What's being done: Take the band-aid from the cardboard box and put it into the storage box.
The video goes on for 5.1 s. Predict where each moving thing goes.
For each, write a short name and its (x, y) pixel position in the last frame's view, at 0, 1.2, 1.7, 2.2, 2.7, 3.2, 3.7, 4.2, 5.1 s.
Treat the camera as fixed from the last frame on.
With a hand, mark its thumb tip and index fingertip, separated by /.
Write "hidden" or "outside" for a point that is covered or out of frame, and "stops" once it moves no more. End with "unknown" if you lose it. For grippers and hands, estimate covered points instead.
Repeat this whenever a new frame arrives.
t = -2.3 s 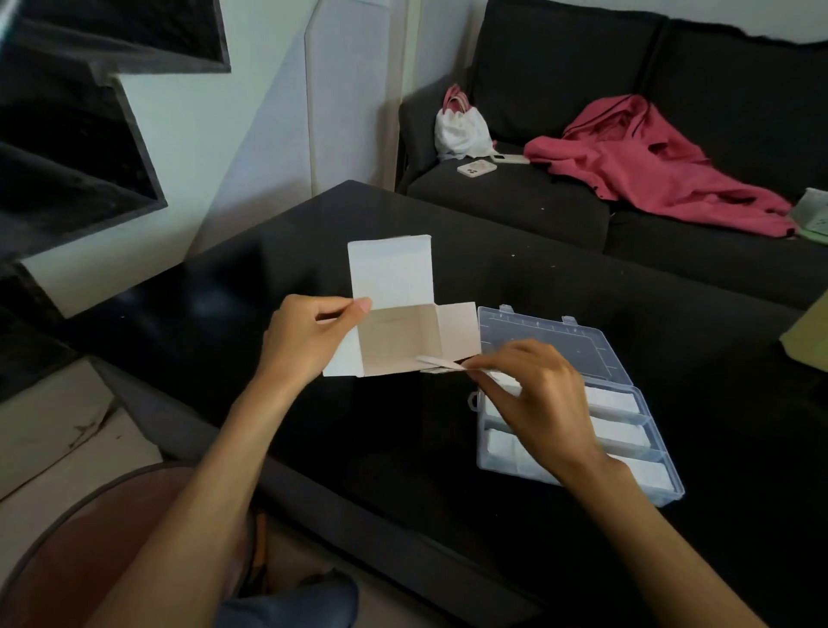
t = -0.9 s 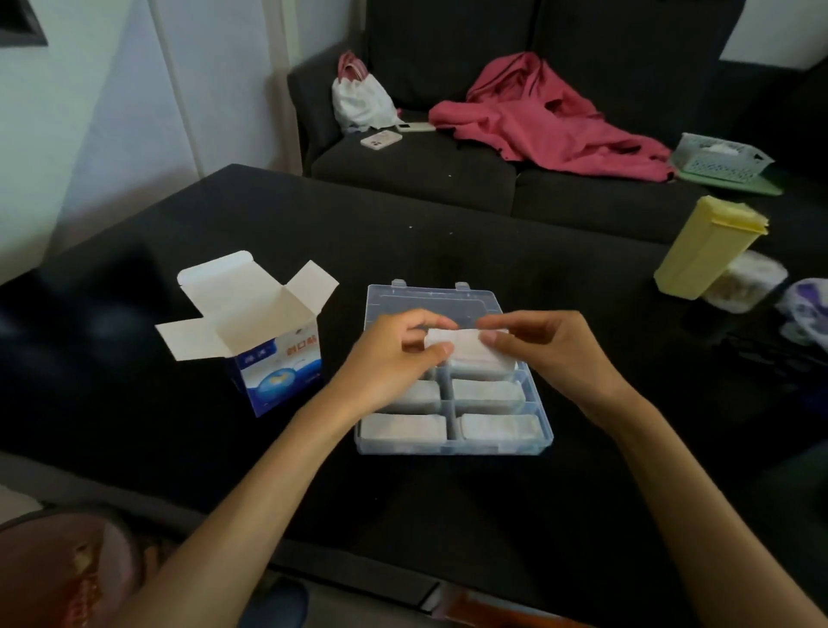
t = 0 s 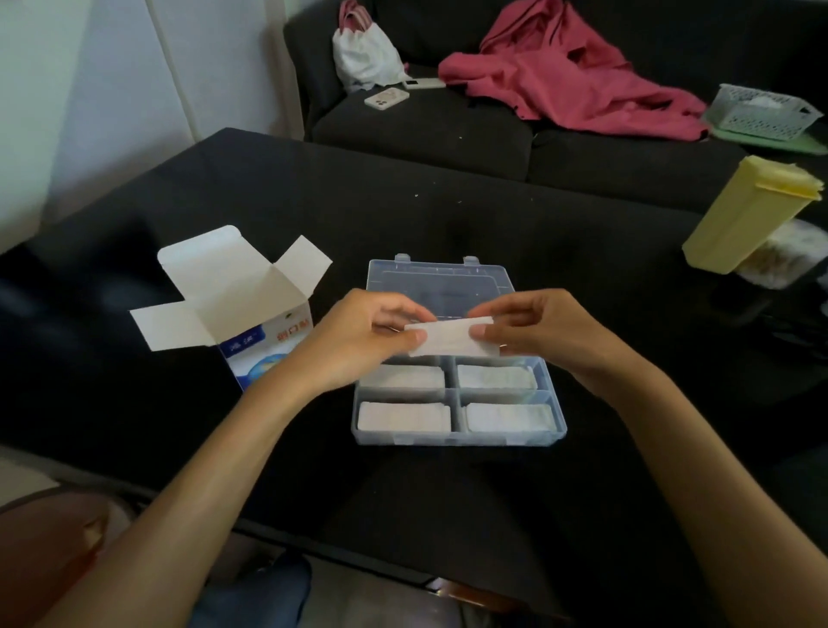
white wrapped band-aid: (450, 338) (407, 375) stops
left hand: (429, 335)/(443, 317) (385, 367)/(395, 347) (384, 362)/(396, 342) (386, 359)/(388, 331) (376, 337)/(383, 298) (388, 330)/(380, 297) (442, 333)/(446, 302) (494, 369)/(498, 354) (493, 405)/(485, 391)
right hand: (471, 328)/(464, 316) (424, 362)/(422, 346) (440, 346)/(438, 343) (422, 350)/(435, 353) (425, 343)/(426, 319) (423, 339)/(424, 328) (536, 331)/(534, 330) (554, 367)/(545, 367) (515, 404)/(522, 387)

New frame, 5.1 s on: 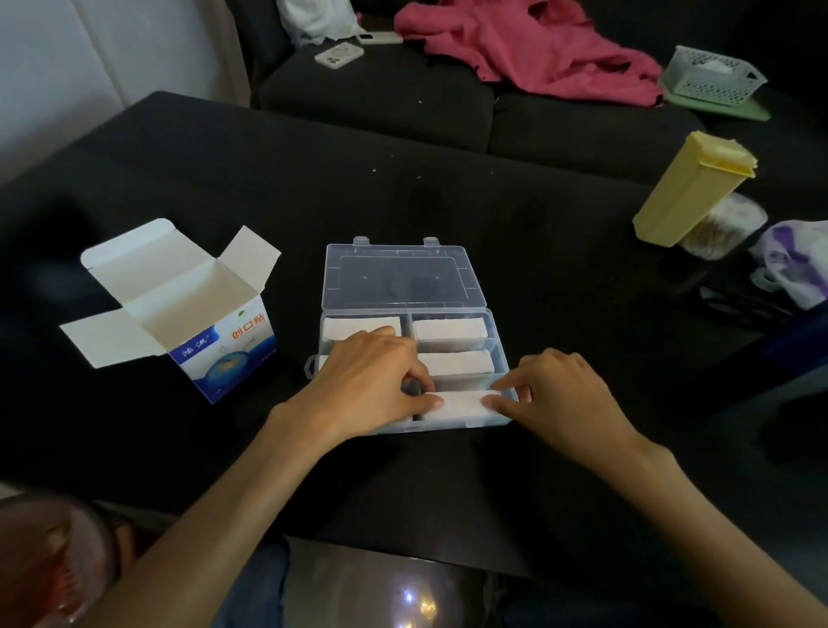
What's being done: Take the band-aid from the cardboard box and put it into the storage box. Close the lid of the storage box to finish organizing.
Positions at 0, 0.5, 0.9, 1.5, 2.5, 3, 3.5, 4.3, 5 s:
clear plastic storage box with hinged lid: (408, 337) (408, 337) (408, 337) (413, 338) (417, 376) (413, 373) stops
left hand: (452, 393)/(444, 378) (379, 284)/(364, 318) (280, 299)/(280, 288) (316, 279)/(327, 284) (333, 346)/(361, 339) (356, 450)/(366, 394) (334, 436)/(343, 376) (360, 451)/(369, 387) (374, 440)/(383, 378)
right hand: (473, 390)/(480, 371) (484, 359)/(488, 351) (446, 320)/(445, 320) (483, 262)/(468, 274) (513, 297)/(471, 331) (464, 467)/(462, 383) (458, 440)/(454, 384) (461, 449)/(449, 377) (476, 436)/(450, 378)

